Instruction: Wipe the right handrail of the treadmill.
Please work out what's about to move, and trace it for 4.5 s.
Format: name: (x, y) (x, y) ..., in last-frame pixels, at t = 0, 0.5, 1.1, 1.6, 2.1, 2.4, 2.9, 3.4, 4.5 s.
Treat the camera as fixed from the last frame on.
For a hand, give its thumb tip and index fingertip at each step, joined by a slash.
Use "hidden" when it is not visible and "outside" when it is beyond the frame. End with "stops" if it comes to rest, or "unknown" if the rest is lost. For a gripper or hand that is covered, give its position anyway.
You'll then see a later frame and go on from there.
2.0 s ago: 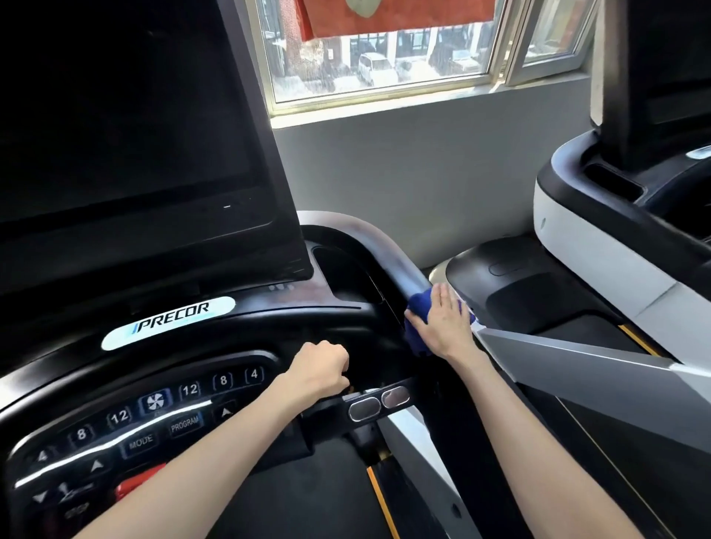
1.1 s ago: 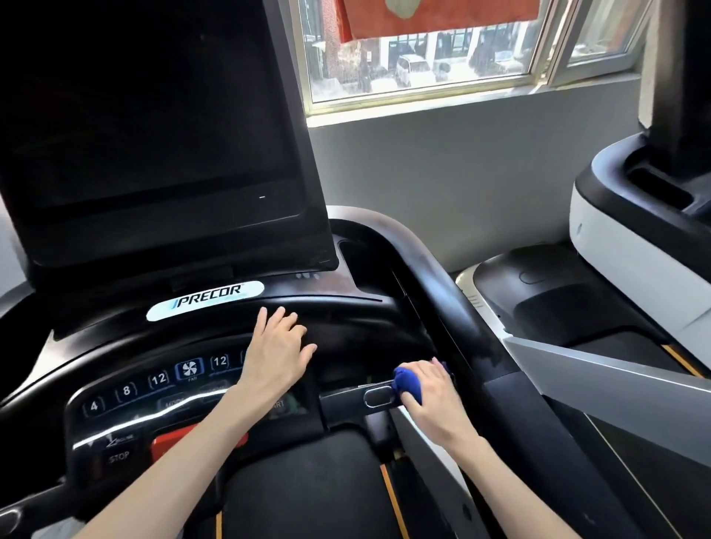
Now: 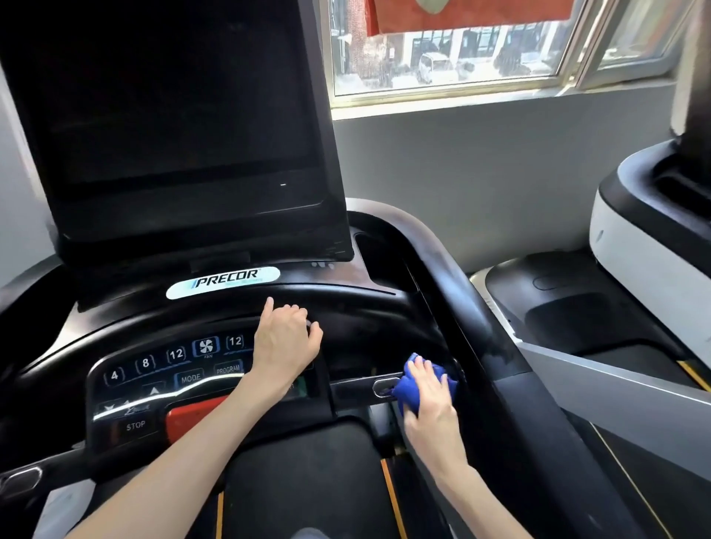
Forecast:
blue cleaning rag: (420, 386) (408, 300) (346, 311) (321, 276) (340, 316) (343, 325) (340, 313) (366, 324) (248, 318)
left hand: (309, 333)/(300, 336) (300, 316)/(300, 334) (278, 317)/(267, 312) (280, 311)/(270, 305) (281, 310)/(269, 305) (279, 308)/(268, 303) (279, 309)/(269, 305) (280, 311)/(268, 307) (168, 342)/(141, 328)
right hand: (408, 408)/(409, 363) (415, 319)/(412, 289) (354, 336)/(330, 295) (307, 292)/(316, 257) (347, 357)/(320, 318) (364, 343)/(337, 344) (356, 330)/(326, 325) (379, 337)/(354, 338) (234, 303)/(230, 330)

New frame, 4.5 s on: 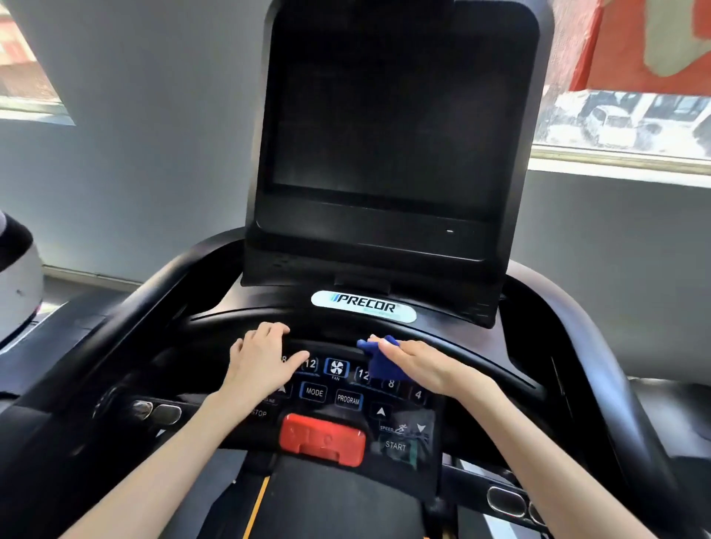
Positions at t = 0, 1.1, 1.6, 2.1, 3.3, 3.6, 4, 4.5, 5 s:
blue cleaning rag: (383, 358) (321, 305) (292, 303) (291, 298) (73, 351) (90, 327) (72, 343) (104, 364) (114, 397)
left hand: (305, 348)/(287, 324) (265, 345)/(251, 338) (267, 346)/(251, 339) (207, 355)/(209, 346) (72, 413)/(8, 373) (69, 422)/(12, 401) (65, 419)/(19, 410) (70, 422)/(24, 410) (70, 424)/(20, 409)
right hand: (377, 339)/(362, 361) (321, 285)/(316, 289) (277, 336)/(275, 291) (269, 328)/(277, 284) (49, 370)/(49, 351) (65, 345)/(66, 335) (43, 362)/(47, 349) (89, 361)/(120, 342) (106, 397)/(130, 389)

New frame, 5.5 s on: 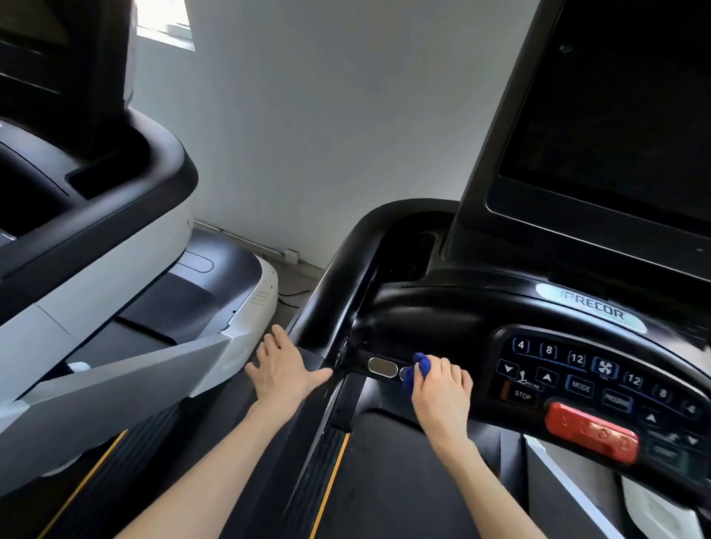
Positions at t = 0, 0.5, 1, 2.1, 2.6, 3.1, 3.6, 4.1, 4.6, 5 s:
blue cleaning rag: (416, 371) (418, 376) (432, 368) (497, 356) (593, 358) (482, 403) (494, 413) (511, 431) (582, 454) (609, 466)
left hand: (329, 365)/(271, 321) (335, 357)/(320, 306) (383, 378)/(392, 354) (441, 393)/(437, 362) (466, 396)/(473, 350) (423, 374)/(431, 350) (454, 383)/(467, 360) (465, 385)/(480, 360) (502, 390)/(516, 374) (533, 448)/(559, 431)
right hand: (421, 369)/(424, 374) (422, 384)/(421, 367) (445, 384)/(431, 361) (499, 377)/(495, 338) (594, 361)/(599, 338) (483, 437)/(463, 396) (496, 448)/(469, 415) (521, 470)/(495, 444) (601, 497)/(576, 461) (614, 498)/(591, 473)

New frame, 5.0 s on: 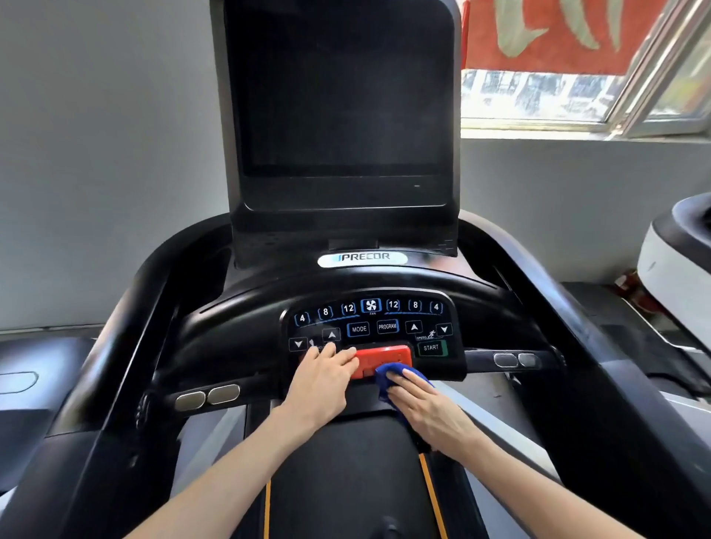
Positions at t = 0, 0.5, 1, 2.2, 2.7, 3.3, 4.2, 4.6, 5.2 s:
blue cleaning rag: (398, 380) (403, 388) (440, 389) (456, 379) (446, 384) (481, 355) (538, 350) (512, 363) (479, 364)
left hand: (333, 401)/(352, 375) (339, 377)/(354, 346) (342, 389)/(348, 387) (359, 365)/(380, 343) (365, 377)/(375, 367) (436, 326)/(451, 299) (447, 284)/(428, 292) stops
right hand: (403, 404)/(391, 393) (416, 414)/(400, 395) (450, 416)/(434, 378) (448, 379)/(471, 357) (457, 375)/(480, 369) (487, 351)/(477, 346) (529, 360)/(531, 344) (518, 381)/(508, 354) (477, 384)/(469, 360)

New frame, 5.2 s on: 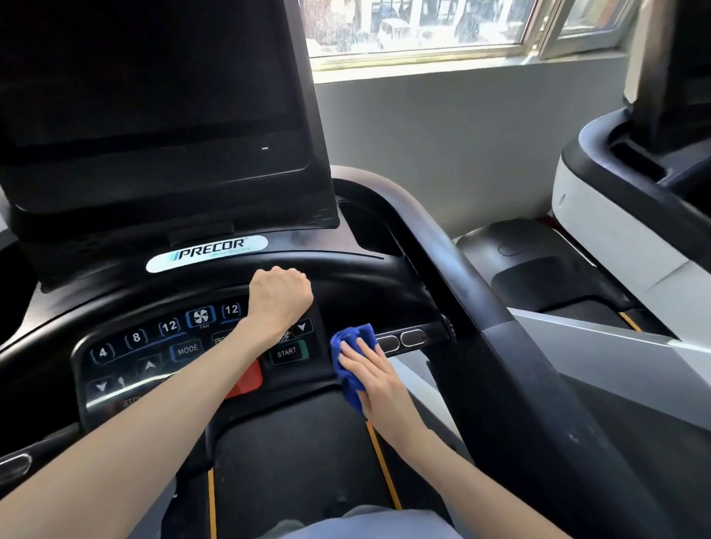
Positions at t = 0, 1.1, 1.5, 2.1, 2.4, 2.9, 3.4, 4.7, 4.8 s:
blue cleaning rag: (353, 357) (420, 320) (387, 266) (312, 234) (241, 242) (303, 232) (132, 265) outside outside
left hand: (297, 273)/(288, 287) (297, 271)/(289, 283) (252, 262)/(261, 262) (169, 274)/(184, 252) (145, 280)/(159, 254) (106, 301)/(123, 275) outside/(5, 314) outside outside
right hand: (353, 380)/(340, 355) (431, 312)/(422, 292) (373, 263)/(380, 245) (296, 239)/(295, 219) (217, 247)/(217, 228) (288, 237)/(295, 219) (101, 279)/(112, 250) outside outside

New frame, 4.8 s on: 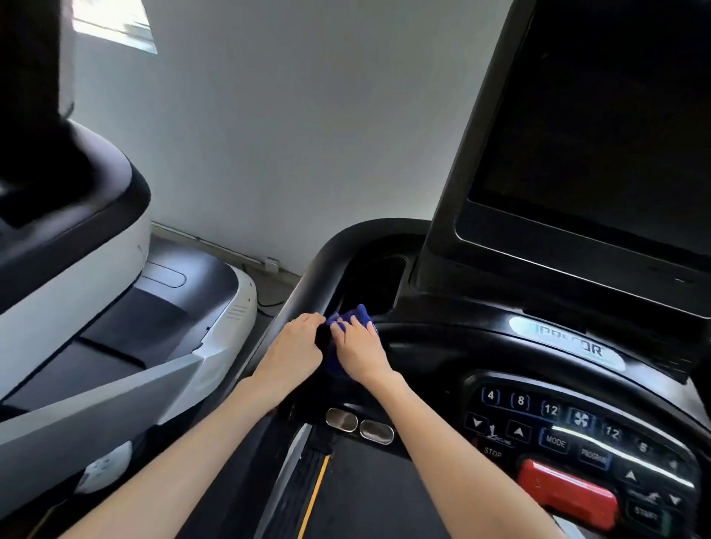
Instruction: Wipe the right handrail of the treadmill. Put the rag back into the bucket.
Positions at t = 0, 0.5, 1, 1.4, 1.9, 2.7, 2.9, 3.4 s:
blue cleaning rag: (349, 327) (406, 465) outside outside outside hidden hidden outside
left hand: (301, 340)/(322, 313) (423, 482)/(420, 454) outside outside outside unknown
right hand: (340, 330)/(334, 327) (416, 413)/(392, 415) outside outside outside outside outside outside

